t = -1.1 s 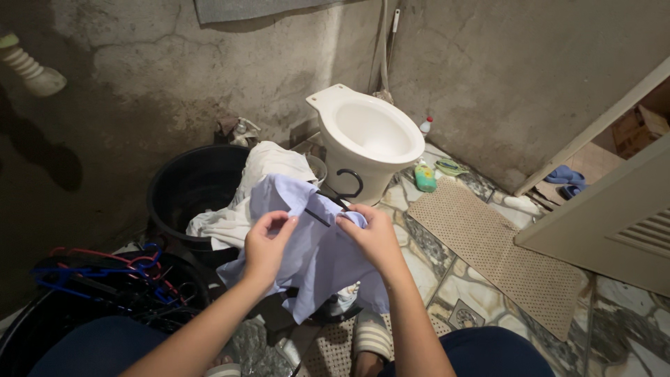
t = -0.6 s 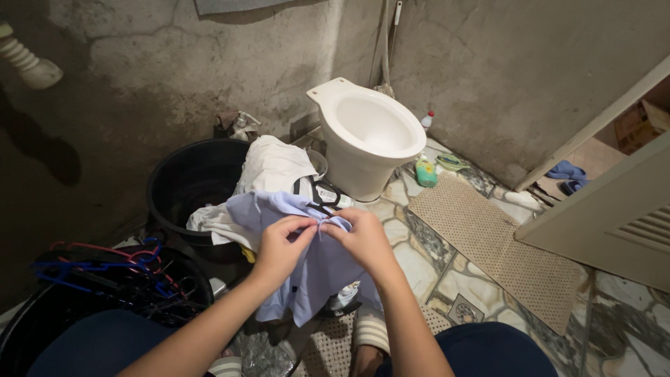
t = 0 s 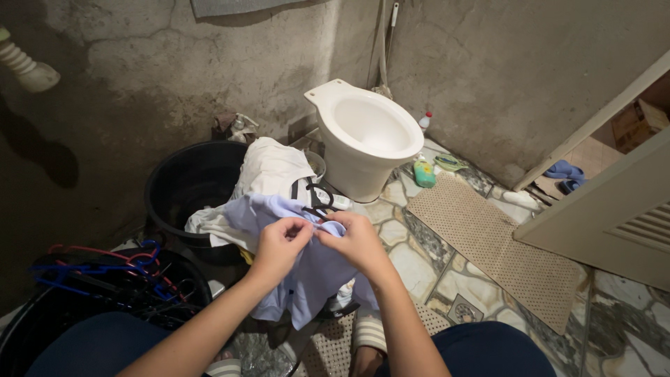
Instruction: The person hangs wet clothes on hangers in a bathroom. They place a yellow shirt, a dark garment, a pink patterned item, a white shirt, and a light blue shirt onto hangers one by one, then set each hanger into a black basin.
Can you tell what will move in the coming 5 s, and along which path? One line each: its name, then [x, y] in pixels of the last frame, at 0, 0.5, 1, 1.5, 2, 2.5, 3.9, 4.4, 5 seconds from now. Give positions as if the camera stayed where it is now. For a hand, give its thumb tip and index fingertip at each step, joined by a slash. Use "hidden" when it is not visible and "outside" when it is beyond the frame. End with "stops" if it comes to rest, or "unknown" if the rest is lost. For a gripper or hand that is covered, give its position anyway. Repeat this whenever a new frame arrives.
light blue shirt: [309, 264] [305, 261] [303, 262] [309, 258] [306, 253] [309, 254] [293, 244] [296, 253] [318, 183]
black plastic hanger: [316, 207] [318, 210] [323, 210] [325, 203] [323, 208] [326, 206] [300, 183] [295, 192] [349, 72]
left hand: [309, 227]/[311, 230] [311, 227]/[310, 228] [317, 228]/[317, 225] [307, 220]/[310, 228] [288, 195]/[282, 206] [299, 208]/[286, 208] [268, 186]/[268, 181] [264, 202]/[266, 179] [265, 206]/[236, 166]
right hand: [319, 236]/[321, 223] [320, 237]/[318, 230] [332, 228]/[324, 230] [330, 230]/[327, 227] [338, 221]/[339, 219] [343, 218]/[342, 218] [347, 203]/[355, 184] [361, 194]/[365, 180] [379, 116]/[380, 115]

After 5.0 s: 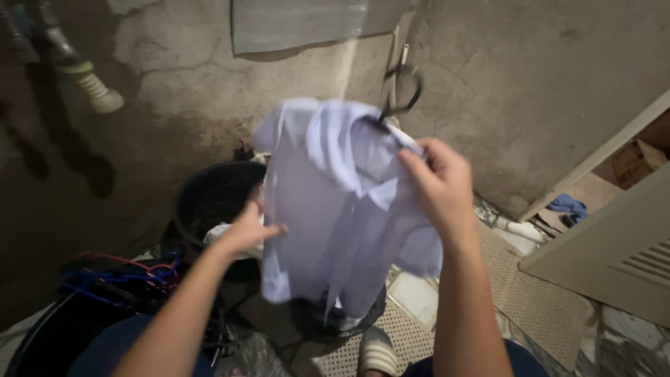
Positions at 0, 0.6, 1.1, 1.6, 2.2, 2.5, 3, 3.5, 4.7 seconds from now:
light blue shirt: [340, 209] [290, 179] [291, 225] [292, 216] stops
black plastic hanger: [382, 120] [339, 129] [339, 234] [336, 229] stops
thin black hanger: hidden hidden hidden [188, 335] [199, 334] [191, 312] [299, 261] [367, 262] [377, 259]
left hand: [289, 229]/[263, 191] [262, 202]/[259, 205] [224, 214]/[214, 200] [174, 243]/[168, 239] [176, 316]/[177, 314] [159, 300]/[162, 298] [263, 247]/[263, 254] [328, 302]/[326, 296] [340, 291]/[329, 274]
right hand: [402, 154]/[402, 153] [341, 153]/[338, 155] [329, 236]/[325, 235] [216, 241]/[213, 240] [219, 328]/[222, 320] [212, 305]/[216, 302] [333, 256]/[337, 260] [362, 296]/[377, 283] [357, 285]/[368, 282]

